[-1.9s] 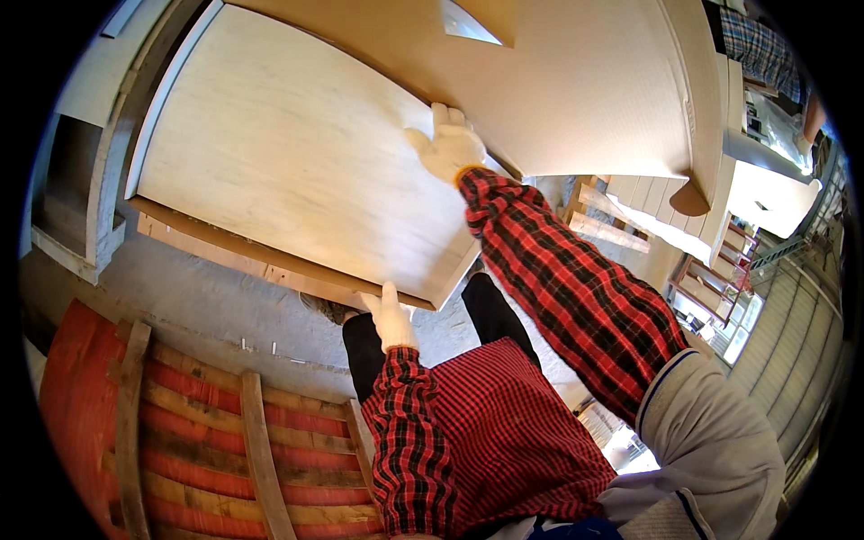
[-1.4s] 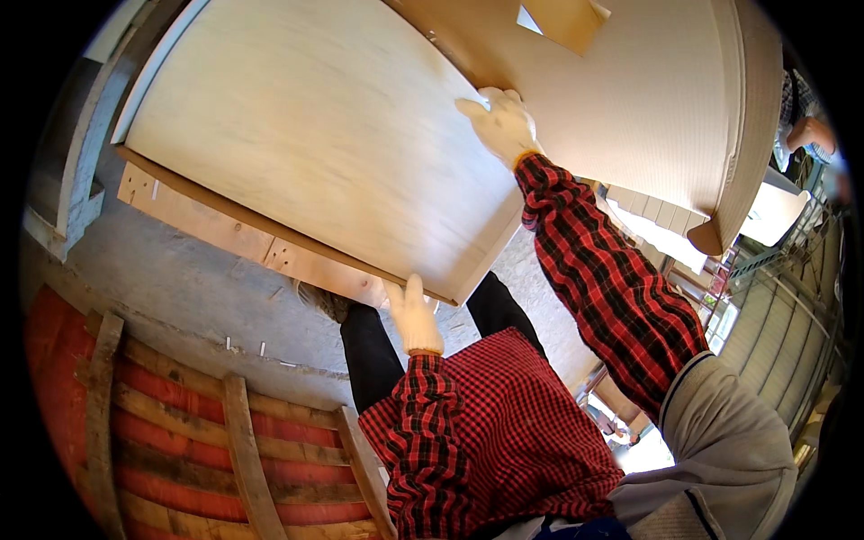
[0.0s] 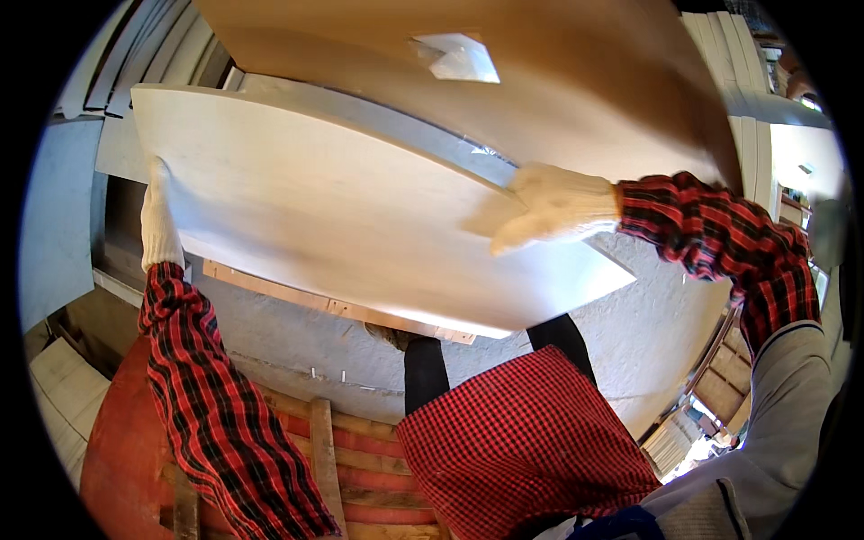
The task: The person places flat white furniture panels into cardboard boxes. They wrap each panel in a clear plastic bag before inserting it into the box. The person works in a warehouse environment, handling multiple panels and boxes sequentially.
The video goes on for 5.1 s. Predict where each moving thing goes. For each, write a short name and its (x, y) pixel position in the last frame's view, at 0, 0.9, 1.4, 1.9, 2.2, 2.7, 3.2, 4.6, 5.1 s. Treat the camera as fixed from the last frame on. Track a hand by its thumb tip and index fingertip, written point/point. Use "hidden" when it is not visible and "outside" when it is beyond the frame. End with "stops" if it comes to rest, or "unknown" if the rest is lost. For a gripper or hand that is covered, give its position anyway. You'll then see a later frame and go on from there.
flat white panel: (358, 216) (780, 457) (802, 382) (792, 360) (789, 342) (771, 273) (772, 241) (774, 221) (774, 221)
left hand: (153, 164)/(172, 168) (738, 504)/(700, 469) (824, 313)/(809, 291) (795, 271)/(781, 262) (786, 237)/(771, 226) (786, 225)/(766, 216) (761, 213)/(746, 216) (748, 301)/(745, 301) (726, 379)/(714, 374)
right hand: (501, 248)/(525, 238) (798, 453)/(792, 444) (797, 409)/(792, 403) (789, 396)/(783, 388) (784, 389)/(777, 383) (746, 320)/(744, 312) (772, 260)/(767, 257) (797, 241)/(796, 234) (757, 243)/(752, 240)

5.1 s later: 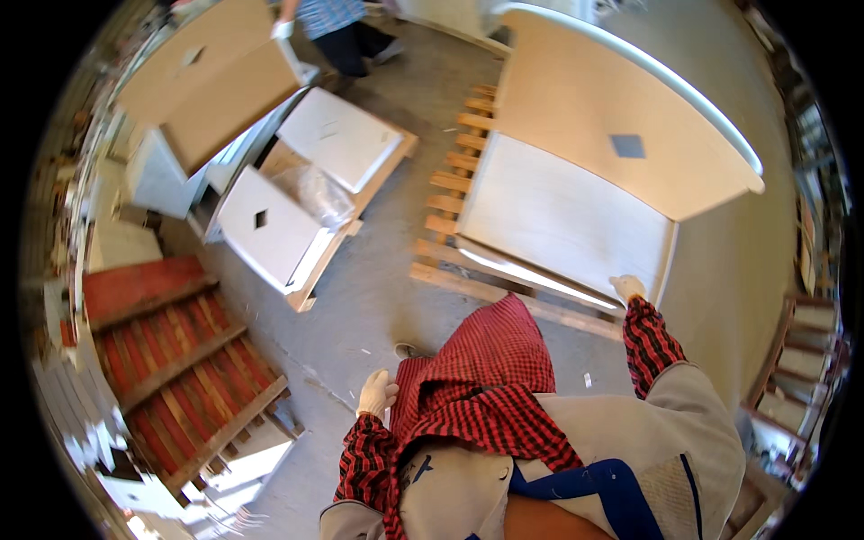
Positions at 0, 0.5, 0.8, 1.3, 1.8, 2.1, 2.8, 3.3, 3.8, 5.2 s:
white cardboard box with diamond cutout lid: (273, 229) (273, 229) (273, 229) (261, 230) (244, 220) (261, 222) stops
left hand: (380, 377)/(384, 373) (313, 409)/(313, 409) (290, 354)/(308, 352) (273, 280)/(283, 285) (249, 215)/(254, 206) (265, 245)/(265, 243) (296, 255)/(285, 240) (254, 236)/(240, 240) (264, 238)/(252, 237) (272, 359)/(271, 354)
right hand: (601, 281)/(610, 284) (424, 327)/(423, 328) (382, 295)/(387, 295) (307, 286)/(318, 288) (284, 265)/(295, 252) (296, 227)/(307, 206) (292, 234)/(293, 227) (285, 255)/(281, 234) (285, 267)/(282, 264) (267, 250)/(273, 243)

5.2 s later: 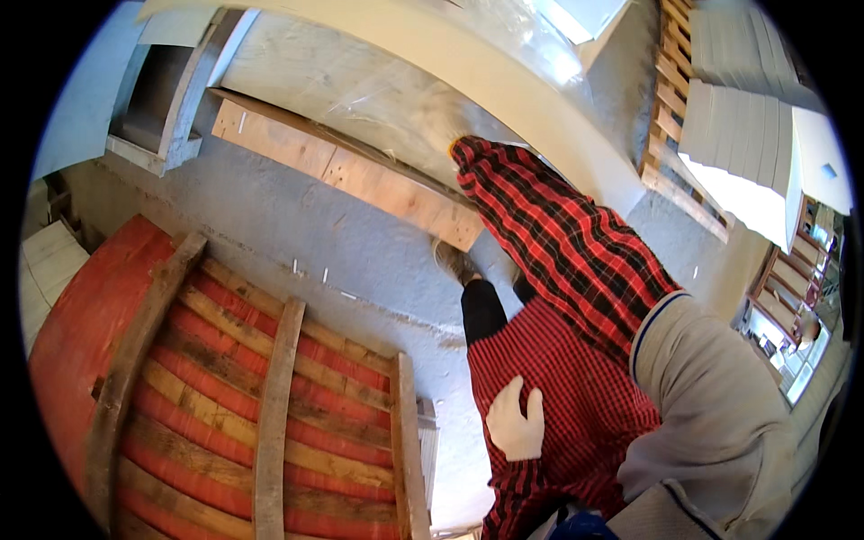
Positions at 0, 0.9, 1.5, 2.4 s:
clear plastic bag: (391, 115) (771, 443) (769, 443) (776, 396)
left hand: (536, 394)/(519, 382) (762, 446)/(758, 431) (808, 392)/(820, 361) (812, 370)/(816, 350)
right hand: (407, 147)/(411, 126) (769, 441)/(778, 419) (775, 420)/(776, 407) (765, 397)/(762, 386)

